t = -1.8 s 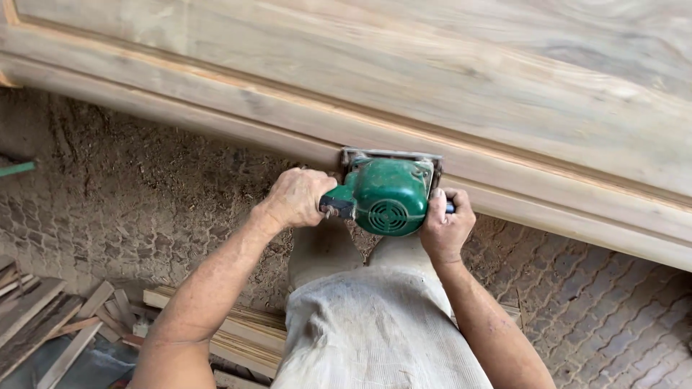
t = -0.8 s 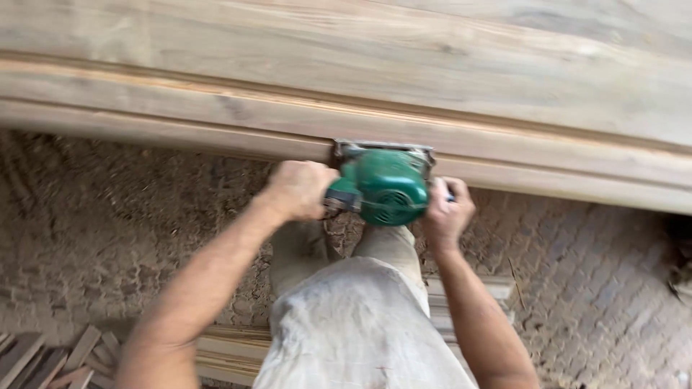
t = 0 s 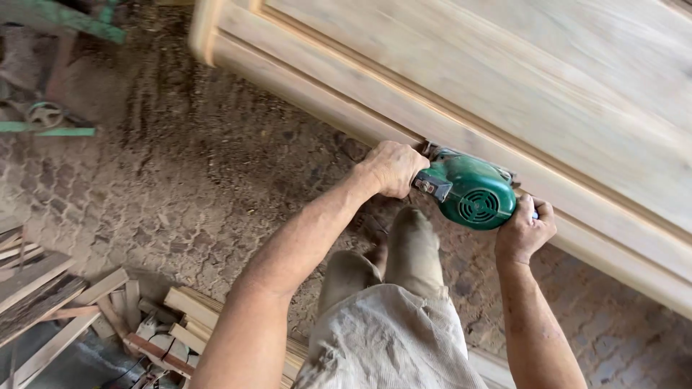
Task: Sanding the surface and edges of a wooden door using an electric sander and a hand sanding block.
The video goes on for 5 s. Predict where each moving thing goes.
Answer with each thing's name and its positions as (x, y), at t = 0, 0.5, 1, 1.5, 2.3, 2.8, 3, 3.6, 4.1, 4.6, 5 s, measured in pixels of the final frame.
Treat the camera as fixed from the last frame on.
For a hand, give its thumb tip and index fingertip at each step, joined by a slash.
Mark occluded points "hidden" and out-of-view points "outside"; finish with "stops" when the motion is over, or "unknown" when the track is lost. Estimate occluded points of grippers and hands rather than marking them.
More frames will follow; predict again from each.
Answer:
green electric sander: (471, 188) (385, 150) (271, 101) (256, 84) (252, 74) (241, 101) (255, 103) (237, 94) (330, 140) (295, 113) (240, 73)
left hand: (401, 180)/(414, 175) (312, 154)/(327, 145) (200, 109)/(215, 99) (183, 81)/(199, 75) (185, 70)/(194, 63) (187, 119)/(189, 109) (197, 128)/(207, 103) (171, 111)/(180, 95) (267, 135)/(279, 131) (223, 105)/(241, 103) (169, 77)/(190, 67)
right hand: (527, 197)/(523, 200) (432, 160)/(428, 163) (310, 107)/(310, 115) (300, 98)/(298, 102) (297, 81)/(295, 85) (267, 98)/(270, 106) (292, 108)/(294, 115) (268, 101)/(269, 106) (371, 153)/(367, 158) (344, 121)/(334, 127) (287, 75)/(280, 82)

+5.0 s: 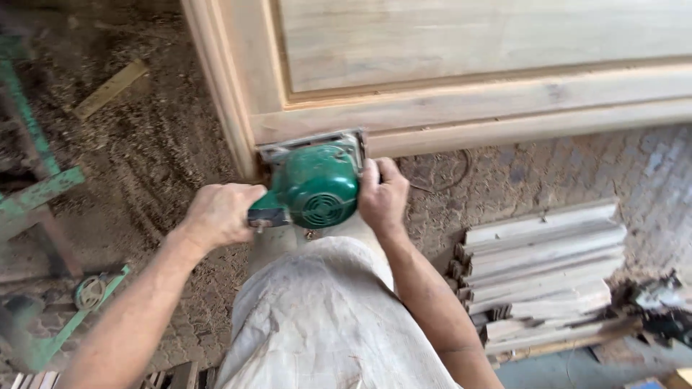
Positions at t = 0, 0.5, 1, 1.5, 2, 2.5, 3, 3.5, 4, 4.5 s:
green electric sander: (315, 182) (357, 176) (476, 161) (588, 159) (498, 166) (354, 184) (340, 191) (391, 190) (339, 192) (455, 178)
left hand: (253, 221)/(261, 201) (293, 216)/(293, 205) (408, 194)/(411, 179) (512, 192)/(520, 173) (431, 198)/(437, 183) (293, 225)/(296, 206) (294, 234)/(289, 216) (334, 220)/(338, 210) (289, 238)/(285, 218) (385, 212)/(395, 192)
right hand: (367, 164)/(362, 171) (413, 160)/(404, 171) (539, 146)/(527, 157) (645, 146)/(638, 150) (553, 152)/(551, 156) (400, 174)/(399, 175) (390, 191)/(389, 194) (439, 183)/(440, 188) (388, 188)/(390, 190) (508, 177)/(507, 179)

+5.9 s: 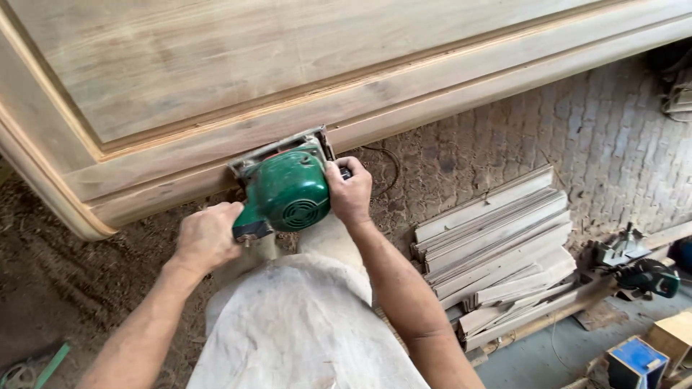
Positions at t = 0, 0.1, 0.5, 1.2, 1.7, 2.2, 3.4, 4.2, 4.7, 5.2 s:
green electric sander: (287, 185) (291, 183) (368, 163) (483, 139) (405, 155) (495, 131) (483, 136) (593, 100) (662, 81) (687, 77)
left hand: (239, 240)/(238, 216) (247, 239)/(242, 216) (320, 205)/(317, 190) (434, 190)/(438, 169) (363, 203)/(358, 185) (453, 177)/(449, 157) (444, 182)/(438, 166) (546, 146)/(540, 126) (615, 123)/(614, 109) (638, 122)/(642, 109)
right hand: (326, 166)/(330, 167) (332, 164)/(335, 165) (410, 148)/(411, 151) (524, 117)/(524, 121) (447, 133)/(447, 137) (536, 113)/(533, 117) (524, 116)/(520, 120) (643, 78)/(637, 83) outside outside

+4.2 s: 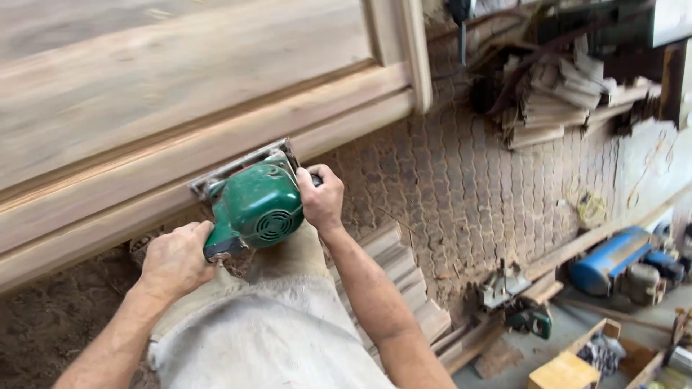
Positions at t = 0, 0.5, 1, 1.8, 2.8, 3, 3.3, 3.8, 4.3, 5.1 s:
green electric sander: (257, 199) (364, 162) (394, 155) (391, 170) (372, 172) (421, 152) (382, 167) (334, 194) (402, 161) (372, 185)
left hand: (214, 256)/(209, 231) (325, 211)/(321, 195) (357, 205)/(358, 191) (360, 211)/(364, 202) (348, 229)/(340, 212) (395, 202)/(391, 187) (354, 222)/(348, 208) (313, 256)/(298, 238) (372, 206)/(373, 196) (344, 233)/(340, 221)
right hand: (299, 173)/(302, 177) (403, 138)/(403, 144) (432, 134)/(432, 139) (427, 154)/(429, 158) (416, 148)/(413, 154) (464, 129)/(460, 134) (429, 146)/(425, 153) (377, 173)/(376, 178) (444, 143)/(439, 152) (420, 165)/(416, 174)

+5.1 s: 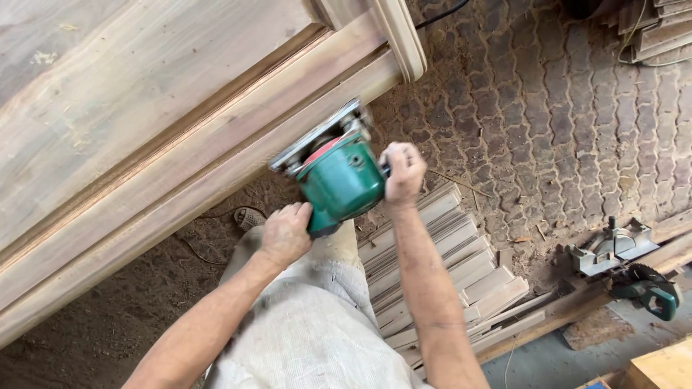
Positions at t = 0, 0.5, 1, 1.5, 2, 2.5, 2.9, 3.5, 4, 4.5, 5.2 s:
green electric sander: (336, 173) (355, 152) (231, 222) (271, 205) (352, 150) (241, 213) (170, 238) (180, 239) (255, 203) (319, 161) (226, 228)
left hand: (316, 227)/(308, 214) (323, 207)/(323, 198) (212, 272)/(207, 260) (253, 256)/(244, 244) (316, 215)/(312, 201) (218, 265)/(213, 249) (160, 287)/(154, 270) (170, 288)/(163, 273) (246, 252)/(240, 240) (286, 213)/(289, 206) (203, 267)/(204, 260)
right hand: (391, 145)/(385, 158) (417, 126)/(411, 139) (277, 202)/(271, 209) (320, 185)/(311, 195) (419, 111)/(410, 123) (265, 192)/(268, 196) (183, 225)/(189, 228) (210, 217)/(208, 226) (290, 179)/(284, 192) (385, 131)/(375, 147) (269, 212)/(264, 221)

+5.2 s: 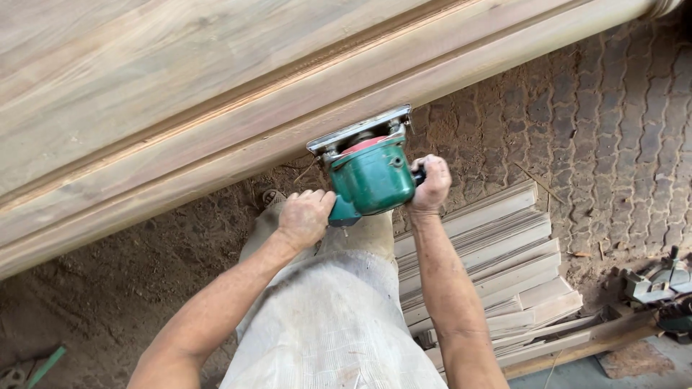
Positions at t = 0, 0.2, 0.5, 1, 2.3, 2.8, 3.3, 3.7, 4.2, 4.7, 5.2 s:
green electric sander: (370, 170) (328, 179) (278, 196) (309, 181) (164, 231) (249, 200) (136, 239) (165, 229) (162, 226) (60, 268) outside
left hand: (325, 209)/(328, 202) (285, 224)/(290, 215) (239, 235)/(242, 224) (268, 228)/(269, 217) (141, 280)/(139, 262) (209, 243)/(212, 235) (103, 284)/(108, 269) (119, 266)/(127, 258) (124, 269)/(123, 258) (29, 292)/(29, 294) outside
right hand: (431, 157)/(424, 165) (384, 168)/(377, 175) (334, 185)/(325, 192) (377, 165)/(367, 174) (208, 220)/(197, 230) (313, 189)/(302, 198) (190, 224)/(178, 233) (229, 204)/(219, 213) (216, 207)/(209, 217) (103, 250)/(101, 258) outside

